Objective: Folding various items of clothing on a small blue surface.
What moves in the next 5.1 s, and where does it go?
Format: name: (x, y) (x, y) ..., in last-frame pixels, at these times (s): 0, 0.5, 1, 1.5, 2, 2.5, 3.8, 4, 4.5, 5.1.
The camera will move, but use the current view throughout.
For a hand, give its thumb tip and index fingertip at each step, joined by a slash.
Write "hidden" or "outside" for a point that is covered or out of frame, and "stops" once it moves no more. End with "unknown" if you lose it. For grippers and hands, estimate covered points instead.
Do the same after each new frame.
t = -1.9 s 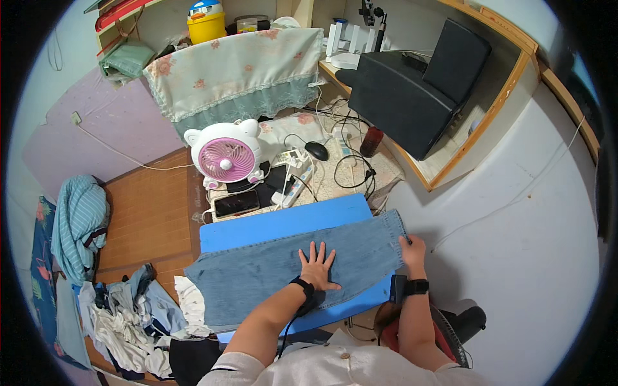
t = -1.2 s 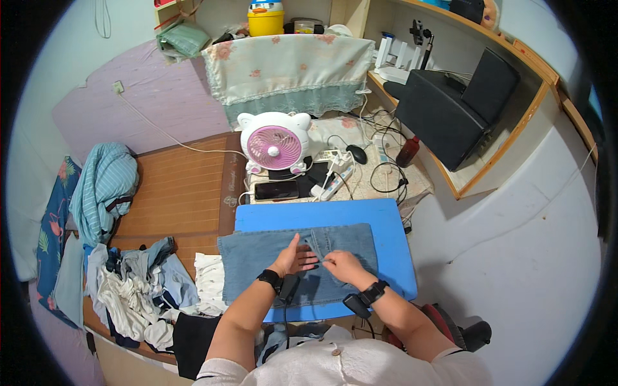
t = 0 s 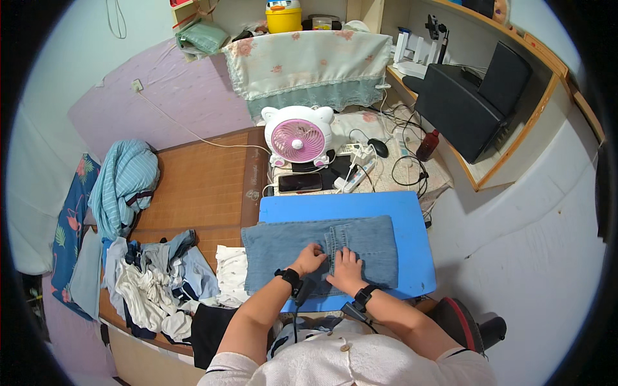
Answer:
blue denim jeans: (321, 257) (328, 257) (321, 257) (322, 259) (318, 258) (320, 258) (313, 263) (322, 265) (334, 264) (337, 263)
left hand: (326, 252)/(319, 244) (331, 251)/(329, 236) (317, 242)/(312, 222) (267, 258)/(253, 238) (254, 277)/(255, 282) (258, 285)/(262, 287) (260, 238)/(254, 240) (262, 241)/(257, 238) (272, 242)/(267, 238) (267, 240)/(261, 237)
right hand: (328, 274)/(338, 251) (411, 234)/(410, 225) (351, 265)/(356, 252) (340, 269)/(345, 246) (316, 276)/(316, 254) (300, 257)/(301, 239) (291, 256)/(291, 237) (303, 258)/(307, 237) (335, 257)/(342, 237) (313, 260)/(319, 240)

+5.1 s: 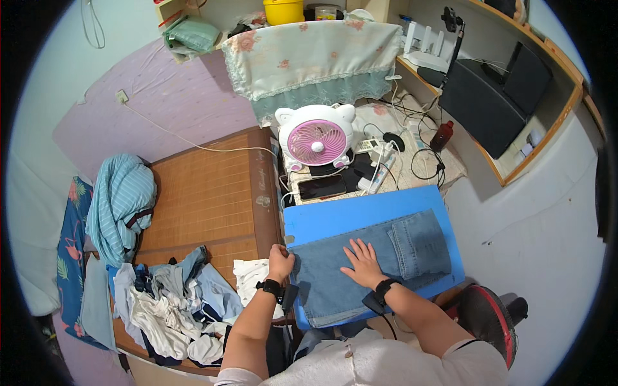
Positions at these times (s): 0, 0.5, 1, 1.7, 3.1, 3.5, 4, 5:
blue denim jeans: (369, 266) (367, 265) (366, 264) (362, 258) (385, 254) (389, 255) (394, 255) (378, 253)
left hand: (292, 251)/(284, 249) (300, 278)/(290, 279) (300, 281)/(289, 286) (297, 256)/(291, 248) (375, 267)/(373, 245) (395, 235)/(379, 238) (406, 231)/(397, 227) (381, 240)/(372, 232)
right hand: (345, 267)/(348, 246) (332, 285)/(329, 265) (352, 271)/(349, 258) (380, 261)/(382, 247) (423, 262)/(420, 251) (422, 276)/(426, 259) (439, 274)/(442, 259) (418, 249)/(425, 234)

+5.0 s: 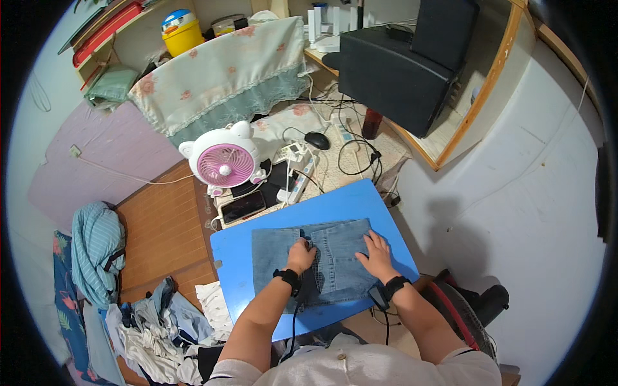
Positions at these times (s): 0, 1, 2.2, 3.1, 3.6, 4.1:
blue denim jeans: (315, 262) (300, 267) (283, 276) (279, 291) (283, 290) (288, 287)
left hand: (317, 247)/(307, 241) (313, 265)/(312, 245) (254, 302)/(255, 284) (242, 288)/(250, 294) (245, 294)/(246, 289) (255, 282)/(253, 276)
right hand: (358, 251)/(366, 234) (329, 249)/(338, 251) (302, 257)/(306, 237) (293, 252)/(303, 248) (307, 250)/(317, 250) (311, 249)/(319, 250)

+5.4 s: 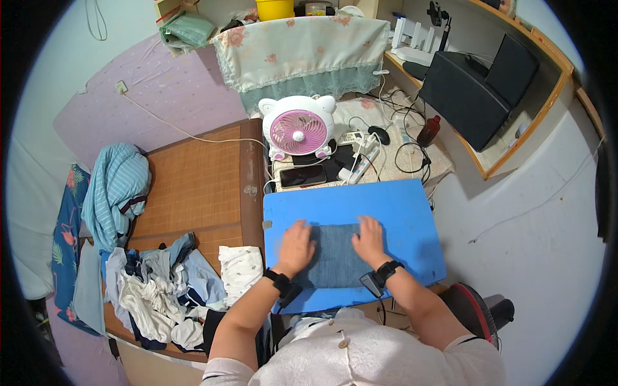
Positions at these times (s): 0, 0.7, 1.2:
left hand: (312, 242)/(309, 225) (321, 260)/(305, 232) (324, 281)/(314, 249)
right hand: (354, 233)/(359, 219) (353, 242)/(360, 224) (340, 270)/(341, 250)

